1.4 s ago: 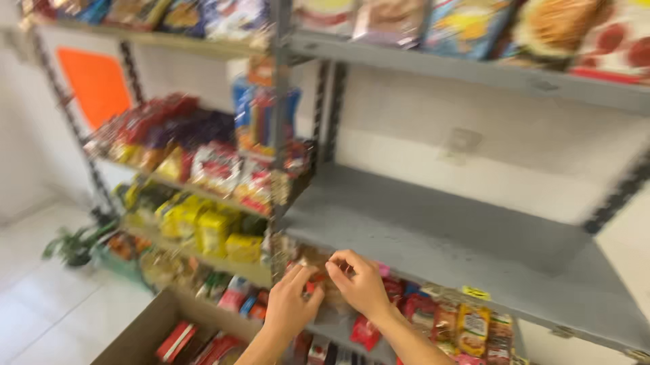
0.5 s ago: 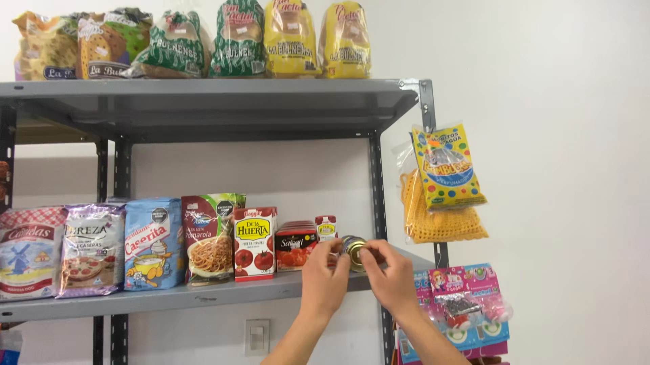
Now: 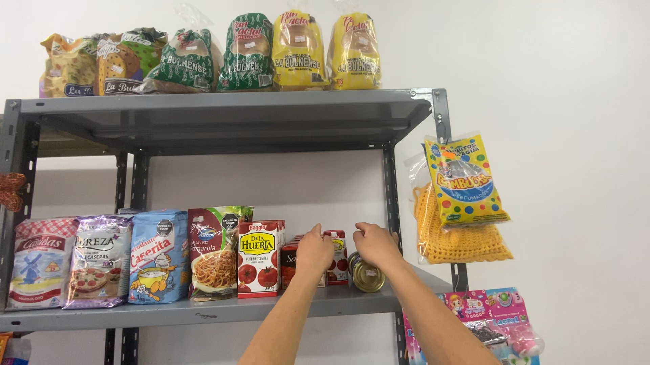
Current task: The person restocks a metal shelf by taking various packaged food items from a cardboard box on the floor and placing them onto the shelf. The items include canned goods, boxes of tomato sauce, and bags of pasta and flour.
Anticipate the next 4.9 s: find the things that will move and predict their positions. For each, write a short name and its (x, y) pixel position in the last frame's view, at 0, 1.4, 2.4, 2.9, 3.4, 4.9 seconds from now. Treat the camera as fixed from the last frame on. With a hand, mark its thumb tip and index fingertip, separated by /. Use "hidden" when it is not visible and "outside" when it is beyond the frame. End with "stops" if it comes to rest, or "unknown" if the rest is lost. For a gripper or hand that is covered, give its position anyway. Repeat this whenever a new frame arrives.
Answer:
small red and white tomato puree carton: (336, 258) (281, 241) outside outside outside hidden
left hand: (326, 238)/(321, 229) (278, 216)/(265, 204) outside outside outside unknown
right hand: (356, 232)/(356, 227) (280, 236)/(297, 199) (64, 317)/(90, 287) outside outside unknown

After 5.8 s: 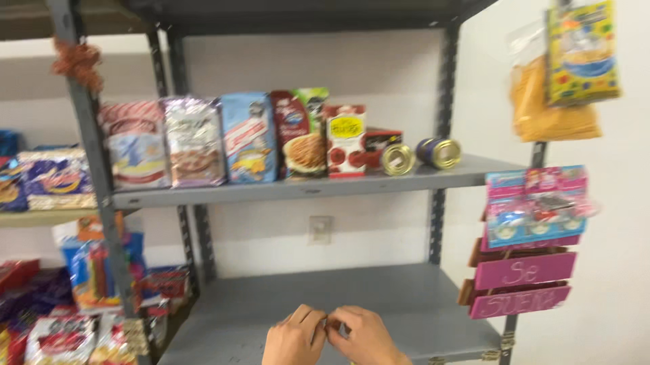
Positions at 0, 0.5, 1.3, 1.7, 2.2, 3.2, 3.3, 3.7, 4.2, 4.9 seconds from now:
small blue can with gold lid: (397, 159) (397, 159) (391, 158) (381, 165) (243, 259) outside outside outside outside hidden
left hand: (317, 325)/(321, 323) (399, 169)/(385, 145) (390, 162)/(383, 146) (382, 174)/(372, 156) (231, 275)/(227, 254) outside outside outside outside outside
right hand: (331, 329)/(333, 329) (424, 165)/(422, 152) (417, 161)/(412, 144) (408, 169)/(401, 150) (255, 256)/(245, 241) outside outside outside outside outside

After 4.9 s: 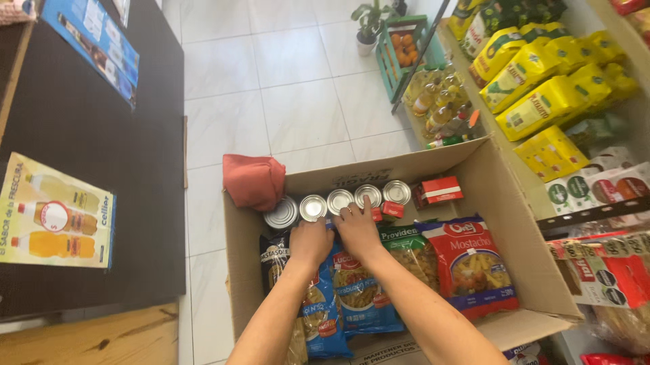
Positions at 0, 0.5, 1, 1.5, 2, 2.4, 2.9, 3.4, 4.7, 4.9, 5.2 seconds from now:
left hand: (330, 231)/(324, 229) (479, 239)/(464, 240) unknown
right hand: (340, 224)/(341, 221) (492, 266)/(501, 260) unknown

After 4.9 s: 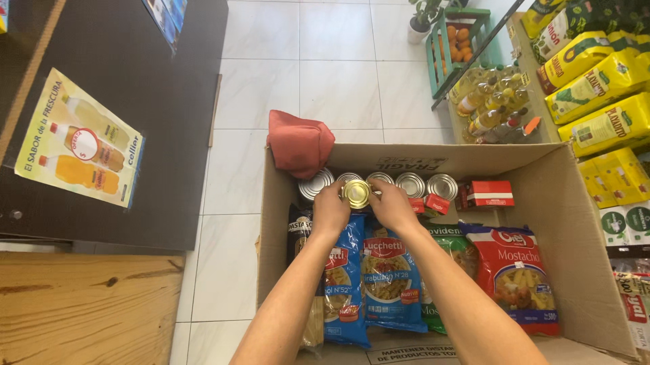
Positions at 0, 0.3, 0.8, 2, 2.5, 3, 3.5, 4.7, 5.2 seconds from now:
small blue can with gold lid: hidden hidden hidden hidden hidden hidden hidden (443, 150) (352, 184)
left hand: (343, 196)/(348, 183) (350, 198)/(348, 180) (418, 205)/(425, 190) unknown
right hand: (373, 195)/(368, 181) (363, 202)/(356, 183) (447, 202)/(438, 180) unknown

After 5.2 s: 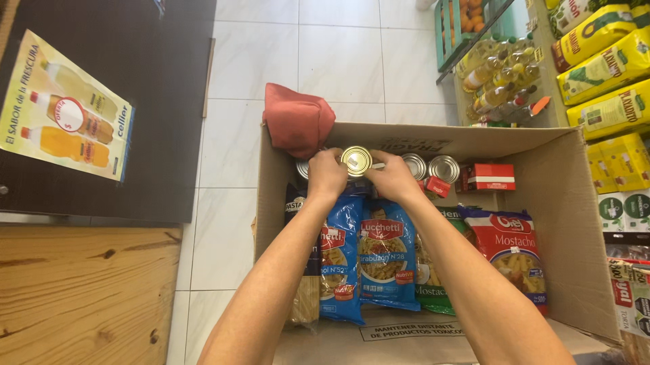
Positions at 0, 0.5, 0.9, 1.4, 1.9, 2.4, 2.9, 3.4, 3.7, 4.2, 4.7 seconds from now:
small blue can with gold lid: (355, 161) (359, 165) (366, 169) stops
left hand: (338, 163)/(344, 154) (346, 169)/(347, 156) (518, 195)/(519, 182) unknown
right hand: (359, 173)/(362, 154) (374, 181)/(379, 157) (540, 221)/(535, 192) unknown

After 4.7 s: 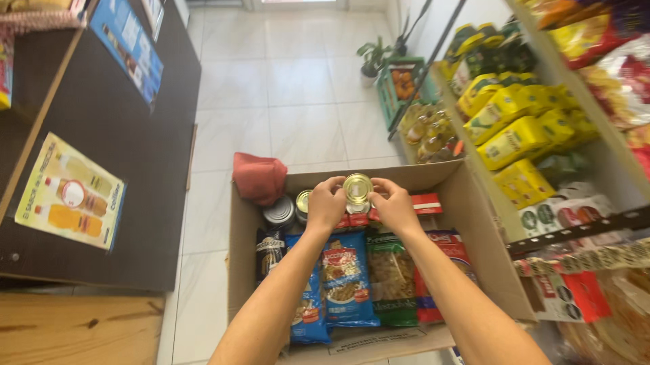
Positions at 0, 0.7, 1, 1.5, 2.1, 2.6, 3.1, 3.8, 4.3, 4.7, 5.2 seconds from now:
small blue can with gold lid: (357, 189) (308, 203) (312, 206) stops
left hand: (342, 190)/(346, 179) (297, 206)/(299, 197) (306, 211)/(305, 197) (532, 258)/(532, 250) unknown
right hand: (368, 196)/(369, 181) (315, 208)/(318, 194) (336, 216)/(337, 197) (538, 257)/(530, 245) unknown

